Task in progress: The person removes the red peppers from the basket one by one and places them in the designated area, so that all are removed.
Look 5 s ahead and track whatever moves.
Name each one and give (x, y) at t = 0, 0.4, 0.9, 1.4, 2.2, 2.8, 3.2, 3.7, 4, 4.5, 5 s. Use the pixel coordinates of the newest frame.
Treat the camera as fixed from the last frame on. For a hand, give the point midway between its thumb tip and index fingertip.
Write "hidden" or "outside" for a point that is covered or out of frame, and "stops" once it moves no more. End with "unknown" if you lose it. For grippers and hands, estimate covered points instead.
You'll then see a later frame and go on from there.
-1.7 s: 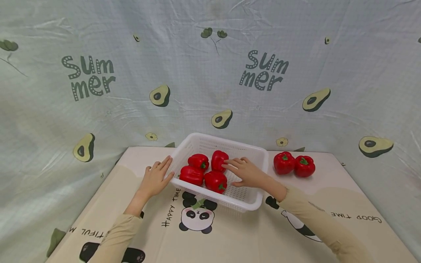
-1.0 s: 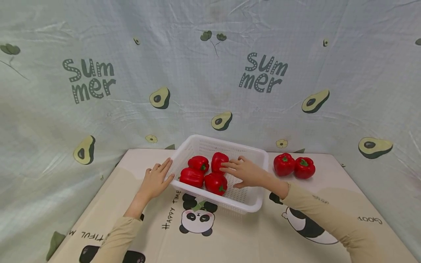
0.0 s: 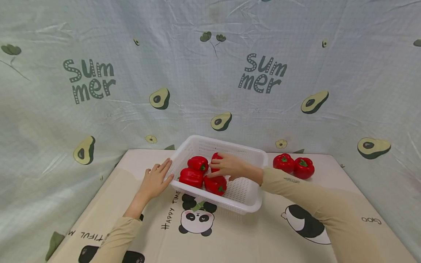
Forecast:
red bell pepper: (215, 185) (215, 185) (215, 185) (216, 185) (217, 180) (225, 175) (230, 175) (234, 176) (237, 176) (241, 175) (248, 174)
right hand: (215, 180) (212, 183) (211, 184) (212, 184) (213, 179) (223, 176) (227, 179) (231, 180) (234, 179) (237, 178) (244, 177)

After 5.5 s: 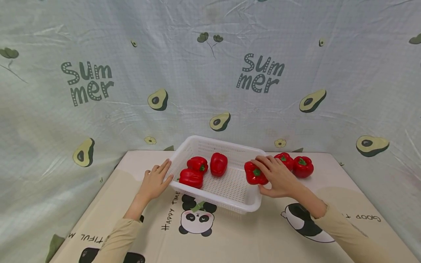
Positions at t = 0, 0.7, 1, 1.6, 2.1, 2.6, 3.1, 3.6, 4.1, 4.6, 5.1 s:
red bell pepper: (256, 173) (273, 173) (279, 175) (286, 178) (288, 179) stops
right hand: (252, 175) (271, 175) (277, 176) (284, 179) (285, 180) (285, 178) (285, 178) (284, 178) (286, 178) stops

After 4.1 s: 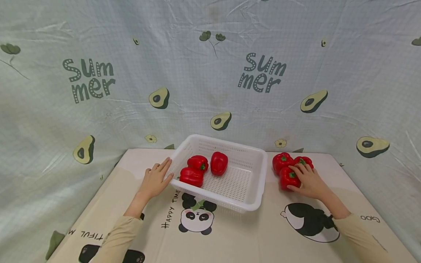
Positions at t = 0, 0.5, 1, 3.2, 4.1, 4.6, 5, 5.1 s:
right hand: (287, 178) (286, 179) (288, 179) (285, 170) (262, 154) (246, 147) (235, 146) (232, 145)

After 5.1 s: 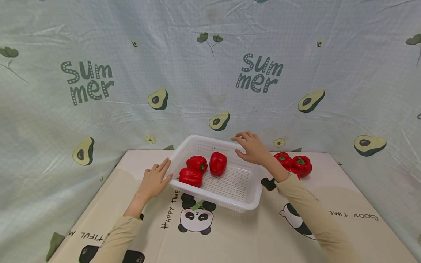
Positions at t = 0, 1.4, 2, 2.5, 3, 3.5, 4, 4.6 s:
right hand: (231, 145) (216, 150) (211, 159) (212, 162) (211, 162) (210, 165) (207, 168) (207, 167)

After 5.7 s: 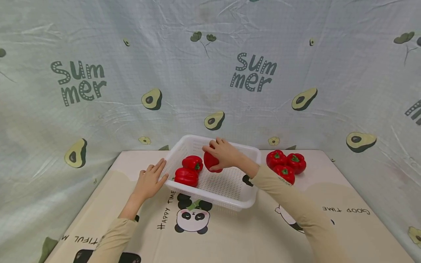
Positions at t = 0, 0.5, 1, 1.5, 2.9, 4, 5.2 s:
red bell pepper: (213, 161) (219, 160) (228, 165) (236, 170) (269, 178) (302, 181) (308, 176)
right hand: (205, 159) (211, 161) (219, 168) (227, 174) (261, 179) (294, 182) (305, 177)

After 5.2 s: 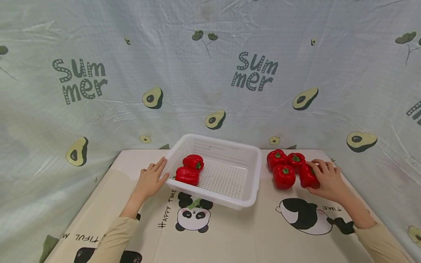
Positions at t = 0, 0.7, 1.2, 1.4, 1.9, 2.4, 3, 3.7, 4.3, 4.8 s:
right hand: (306, 177) (302, 174) (299, 175) (299, 175) (298, 176) (297, 176) (299, 176) (299, 173) (283, 165) (259, 157)

